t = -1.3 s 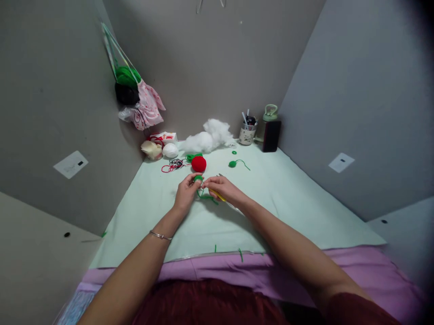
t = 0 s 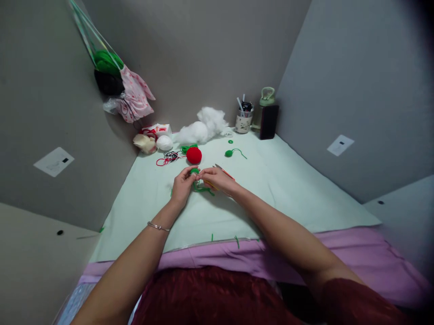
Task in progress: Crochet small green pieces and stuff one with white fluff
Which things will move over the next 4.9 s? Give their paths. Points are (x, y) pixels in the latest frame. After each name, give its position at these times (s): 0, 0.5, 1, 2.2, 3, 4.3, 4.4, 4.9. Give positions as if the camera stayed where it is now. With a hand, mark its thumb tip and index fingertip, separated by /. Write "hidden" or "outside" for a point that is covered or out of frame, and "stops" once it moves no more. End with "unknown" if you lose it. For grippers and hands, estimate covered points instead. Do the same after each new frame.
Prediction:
yellow crochet hook: (219, 174) (216, 181) hidden hidden (236, 175) stops
left hand: (199, 174)/(197, 167) (198, 172)/(197, 166) (197, 173)/(199, 171) (190, 169)/(186, 167) (199, 173)/(196, 169) (200, 172)/(193, 172) (201, 172)/(193, 172) (198, 176)/(191, 174)
right hand: (200, 178)/(199, 181) (202, 174)/(200, 177) (196, 178)/(198, 181) (228, 163)/(228, 165) (202, 168)/(206, 169) (199, 175)/(205, 177) (199, 174)/(204, 177) (197, 180)/(197, 185)

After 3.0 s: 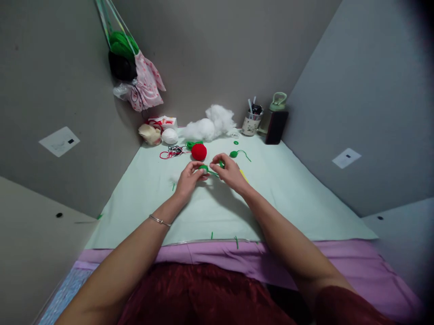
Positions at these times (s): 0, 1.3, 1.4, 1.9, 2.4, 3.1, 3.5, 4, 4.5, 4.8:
small tuft of white fluff: hidden (173, 178) (173, 178) (173, 178) (173, 178) (173, 178) (173, 178) (164, 162) (172, 160) (199, 167)
left hand: (205, 169)/(202, 165) (207, 168)/(199, 168) (208, 169)/(199, 168) (203, 173)/(197, 170) (202, 171)/(201, 169) (209, 171)/(209, 168) (204, 174)/(204, 171) (180, 162)/(177, 160) (177, 157)/(168, 158) (201, 168)/(199, 165)
right hand: (209, 165)/(212, 166) (205, 171)/(210, 175) (206, 170)/(210, 174) (203, 177)/(202, 181) (207, 168)/(210, 164) (207, 171)/(211, 177) (203, 177)/(202, 183) (210, 163)/(213, 172) (207, 165)/(211, 174) (206, 167)/(210, 176)

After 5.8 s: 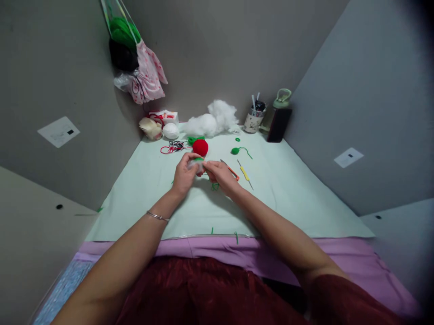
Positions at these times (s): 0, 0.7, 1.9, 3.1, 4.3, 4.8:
small tuft of white fluff: (195, 167) (194, 165) (194, 166) (200, 167) (202, 169) (202, 172)

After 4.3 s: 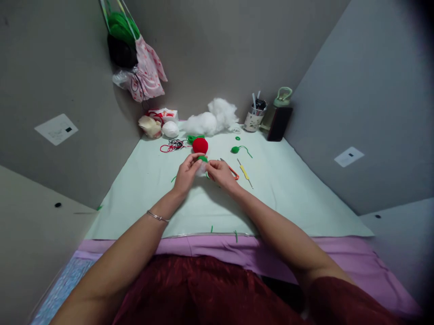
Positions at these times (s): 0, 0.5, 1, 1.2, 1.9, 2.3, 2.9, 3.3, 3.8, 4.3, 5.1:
yellow crochet hook: (244, 172) (244, 172) (244, 172) (244, 172) (244, 172) (244, 172) (244, 172) (244, 172) (248, 177) (239, 167) (216, 178)
right hand: (203, 163)/(211, 174) (205, 165)/(209, 172) (200, 169)/(202, 176) (206, 163)/(210, 170) (201, 158)/(204, 173) (199, 162)/(202, 175) (201, 166)/(201, 174) (200, 165)/(199, 172) (244, 167)/(243, 166) (228, 159)/(222, 157) (206, 170)/(203, 169)

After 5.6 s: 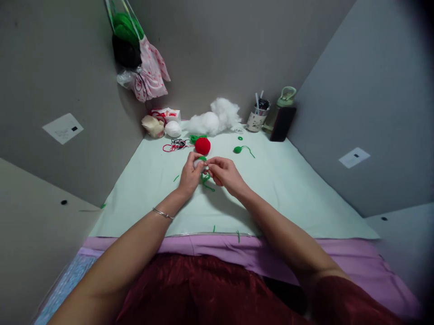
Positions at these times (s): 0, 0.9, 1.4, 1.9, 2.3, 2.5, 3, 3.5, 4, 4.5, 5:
yellow crochet hook: (212, 173) (226, 174) (224, 179) (215, 164) (216, 166) (215, 163) (219, 179) (222, 177) (221, 177) (207, 171) (224, 177)
right hand: (208, 167)/(206, 167) (209, 164)/(210, 166) (210, 172)/(206, 173) (209, 162)/(211, 161) (202, 167)/(209, 162) (207, 165)/(208, 161) (204, 169)/(199, 167) (207, 168)/(202, 168) (206, 167)/(204, 167) (201, 172)/(201, 171) (207, 167)/(201, 169)

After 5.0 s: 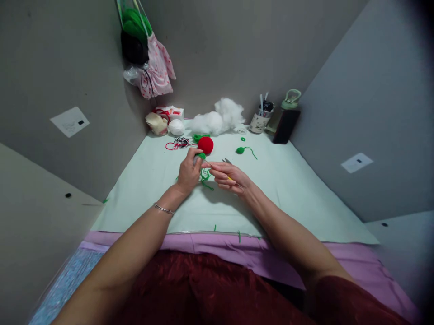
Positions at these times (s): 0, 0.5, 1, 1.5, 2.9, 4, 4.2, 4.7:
yellow crochet hook: (229, 177) (219, 173) hidden hidden (236, 180) (236, 180) hidden hidden
small tuft of white fluff: (196, 160) (193, 159) (200, 162) (206, 165) hidden (199, 163) (198, 162) (200, 165)
left hand: (203, 159)/(202, 155) (197, 152)/(193, 149) (204, 157)/(206, 152) (208, 160)/(210, 156) (208, 162)/(207, 161) (207, 161)/(204, 162) (204, 158)/(202, 159) (205, 162)/(201, 163)
right hand: (211, 167)/(205, 168) (215, 175)/(211, 176) (210, 163)/(211, 169) (211, 159)/(213, 168) (203, 171)/(205, 176) (203, 171)/(202, 175) (205, 166)/(206, 171) (208, 169)/(210, 162)

